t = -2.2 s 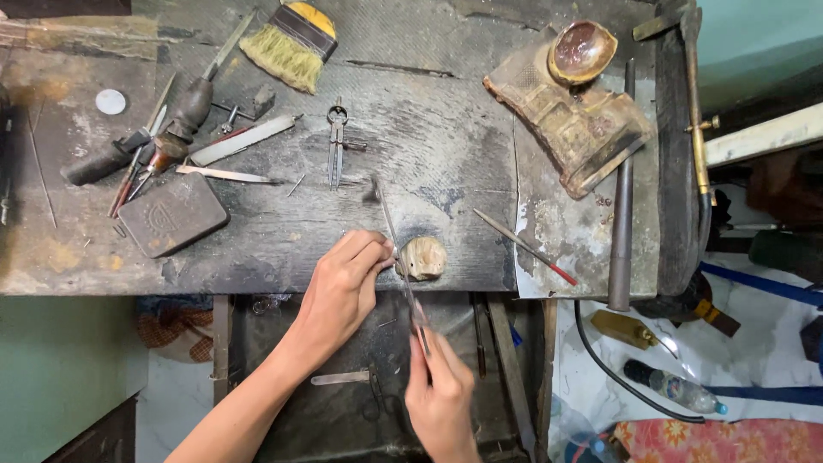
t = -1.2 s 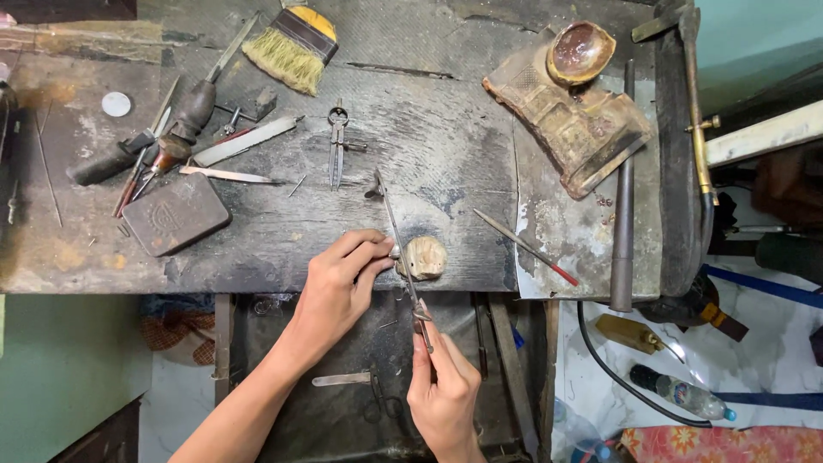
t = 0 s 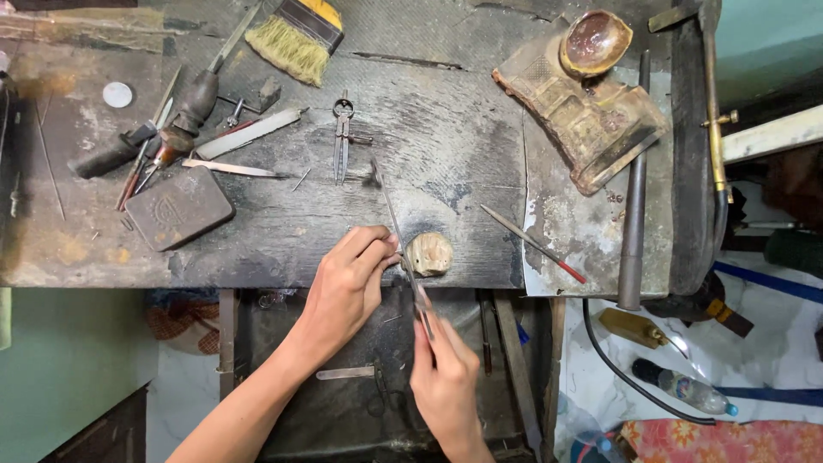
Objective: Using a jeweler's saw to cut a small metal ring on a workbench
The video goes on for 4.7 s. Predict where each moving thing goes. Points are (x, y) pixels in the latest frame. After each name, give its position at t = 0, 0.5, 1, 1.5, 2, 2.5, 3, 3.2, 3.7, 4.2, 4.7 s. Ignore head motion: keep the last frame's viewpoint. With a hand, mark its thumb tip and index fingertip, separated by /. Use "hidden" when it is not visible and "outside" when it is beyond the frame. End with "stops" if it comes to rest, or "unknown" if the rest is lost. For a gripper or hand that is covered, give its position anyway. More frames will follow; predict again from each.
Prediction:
jeweler's saw: (404, 255) (418, 293) (402, 246) (410, 275) (413, 274) (419, 270) (413, 263) (408, 259) (411, 266) (404, 255) (421, 291)
left hand: (392, 250)/(394, 252) (391, 250)/(392, 252) (390, 250)/(392, 252) (389, 253)/(387, 259) (389, 249)/(391, 253) (394, 252)/(399, 235) (391, 252)/(395, 241) (391, 252)/(393, 250) stops
right hand: (417, 328)/(416, 303) (434, 371)/(433, 353) (416, 321)/(415, 299) (421, 354)/(419, 334) (421, 349)/(424, 325) (431, 349)/(436, 318) (425, 338)/(432, 306) (420, 335)/(423, 307) (419, 342)/(424, 315) (416, 332)/(417, 301) (433, 369)/(433, 349)

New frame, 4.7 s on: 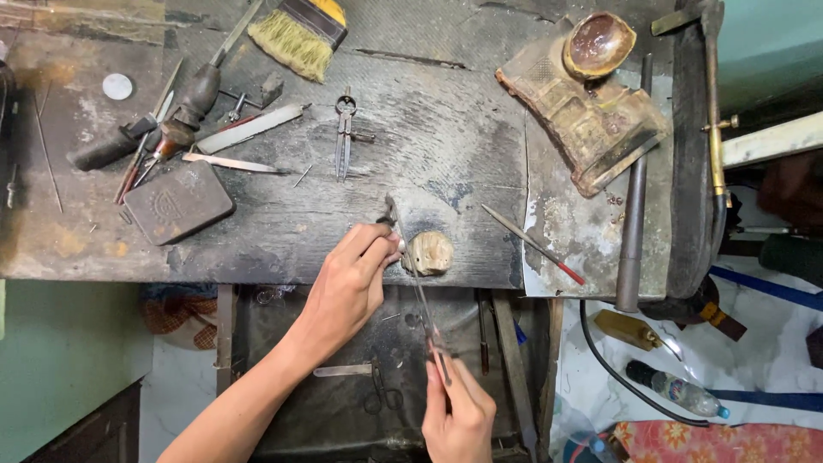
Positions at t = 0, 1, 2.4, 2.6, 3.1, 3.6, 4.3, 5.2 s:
jeweler's saw: (419, 291) (415, 269) (408, 275) (403, 246) (408, 269) (415, 277) (422, 291) (407, 261)
right hand: (430, 368)/(430, 349) (428, 349)/(427, 327) (420, 355)/(424, 319) (412, 320)/(412, 298) (419, 348)/(424, 312) (423, 355)/(422, 329) (432, 370)/(429, 346) (416, 337)/(422, 309)

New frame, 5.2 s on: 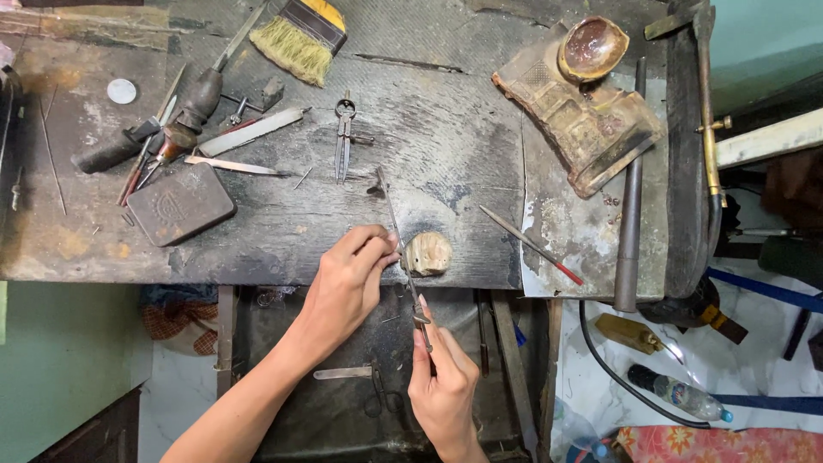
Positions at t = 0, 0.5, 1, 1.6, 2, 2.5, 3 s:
jeweler's saw: (406, 261) (407, 266) (415, 279) (410, 283) (417, 290) (407, 259) (422, 282)
right hand: (416, 336)/(421, 308) (417, 343)/(414, 325) (423, 357)/(422, 335) (419, 362)/(419, 346) (424, 365)/(425, 340) (412, 335)/(411, 320) (433, 360)/(432, 339)

